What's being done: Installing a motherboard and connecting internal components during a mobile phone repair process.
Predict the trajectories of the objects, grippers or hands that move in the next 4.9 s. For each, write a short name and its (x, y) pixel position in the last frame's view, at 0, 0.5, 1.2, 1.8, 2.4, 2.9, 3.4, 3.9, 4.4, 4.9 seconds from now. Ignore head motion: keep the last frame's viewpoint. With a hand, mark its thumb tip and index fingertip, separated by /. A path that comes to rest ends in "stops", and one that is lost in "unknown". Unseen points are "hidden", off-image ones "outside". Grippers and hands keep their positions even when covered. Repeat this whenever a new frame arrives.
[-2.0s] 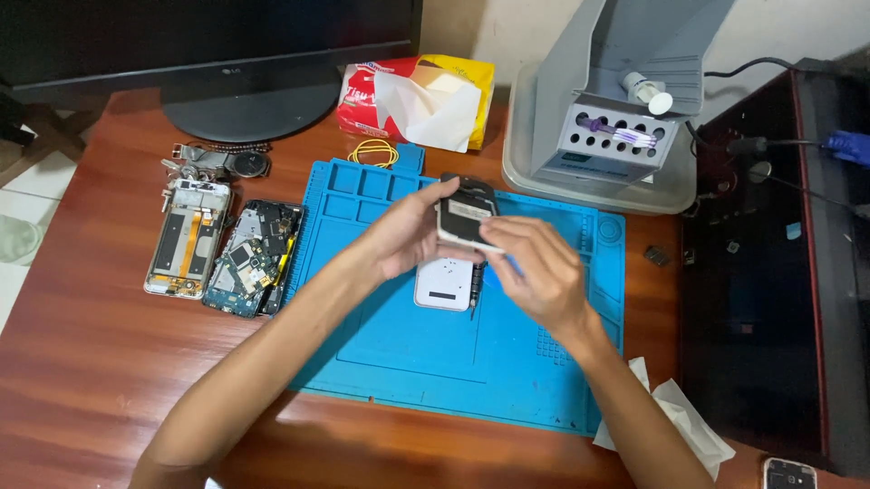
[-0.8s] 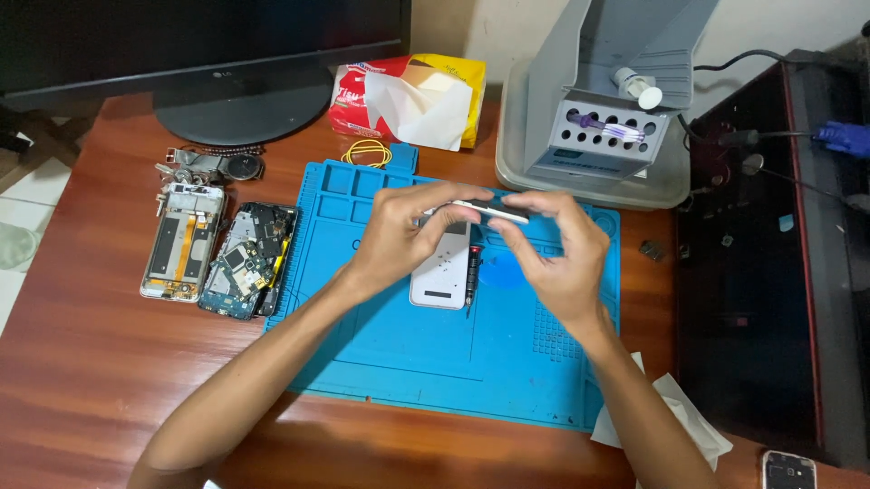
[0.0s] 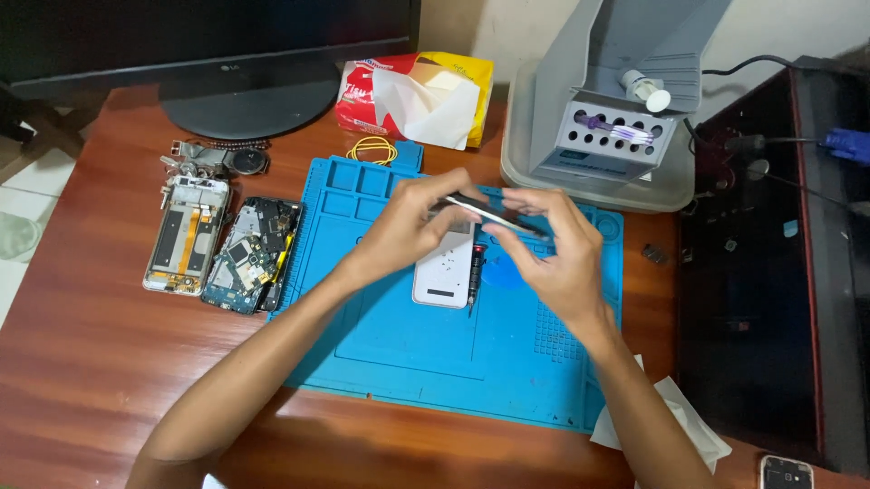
left hand: (482, 212)/(485, 206) (491, 225)/(500, 199) (487, 222)/(494, 207) (487, 222)/(489, 214) (473, 206)/(472, 192) (477, 214)/(478, 216) (461, 190)/(466, 196) (472, 213)/(478, 212) (488, 218)/(502, 200) (481, 207)/(493, 196)
right hand: (492, 220)/(505, 195) (492, 219)/(494, 212) (491, 222)/(493, 215) (491, 226)/(492, 220) (502, 211)/(502, 200) (486, 221)/(488, 208) (510, 208)/(511, 196) (493, 220)/(492, 210) (510, 210)/(515, 195) (492, 221)/(509, 187)

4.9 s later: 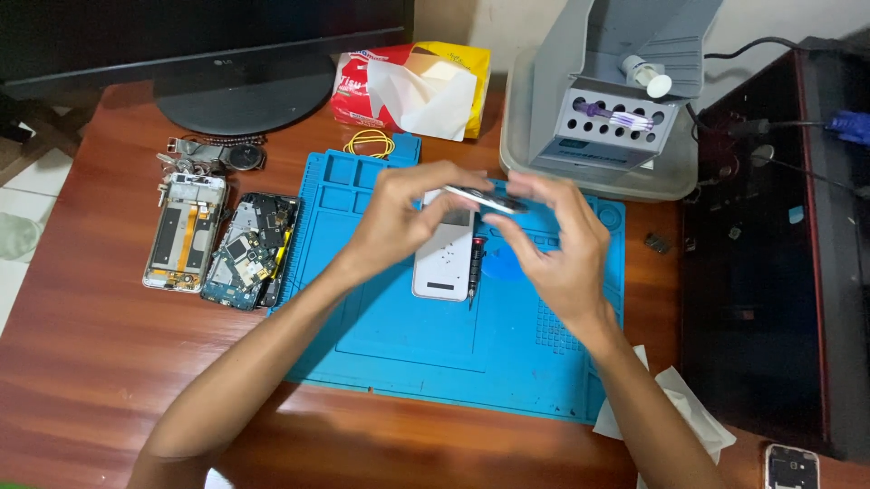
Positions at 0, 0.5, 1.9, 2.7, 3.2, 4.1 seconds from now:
white smartphone with exposed black back: (481, 197) (482, 200) (492, 203) (477, 206) (472, 179) (475, 207)
left hand: (479, 198)/(491, 187) (478, 201)/(487, 187) (473, 200)/(479, 201) (468, 206)/(491, 198) (442, 175)/(452, 123) (467, 168)/(476, 172)
right hand: (490, 212)/(507, 178) (490, 208)/(488, 197) (489, 207)/(489, 185) (484, 212)/(485, 193) (519, 203)/(505, 196) (499, 204)/(495, 207)

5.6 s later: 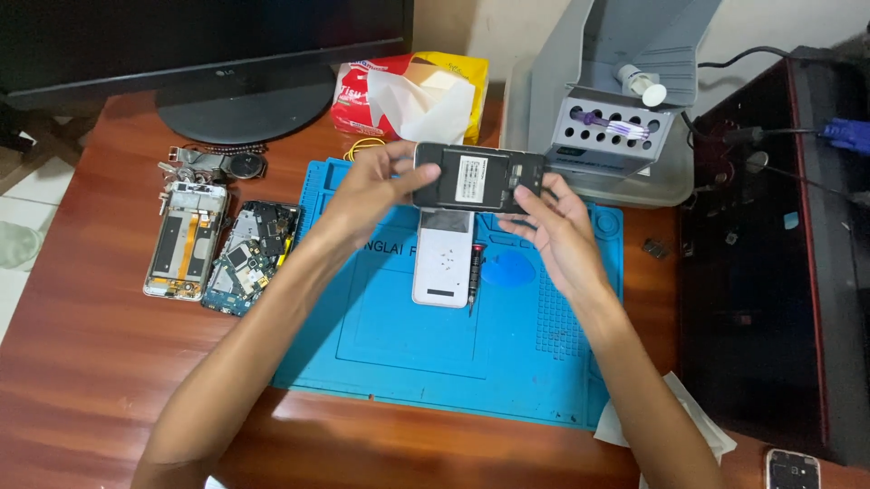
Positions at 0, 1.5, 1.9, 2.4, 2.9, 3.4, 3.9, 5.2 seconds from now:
white smartphone with exposed black back: (478, 179) (482, 192) (481, 189) (490, 189) (494, 192) (484, 191) (496, 204) (431, 203)
small black and red screwdriver: (474, 276) (474, 276) (474, 276) (474, 276) (474, 276) (474, 276) (474, 276) (496, 264)
left hand: (439, 176)/(443, 158) (430, 193)/(461, 149) (448, 177)/(456, 163) (459, 192)/(478, 177) (450, 185)/(470, 177) (453, 192)/(457, 194) (471, 251)/(507, 181) (434, 180)/(440, 160)
right hand: (518, 189)/(519, 177) (498, 213)/(491, 213) (500, 210)/(525, 162) (518, 204)/(510, 196) (526, 198)/(520, 193) (522, 194)/(535, 193) (537, 186)/(531, 189) (487, 255)/(495, 262)

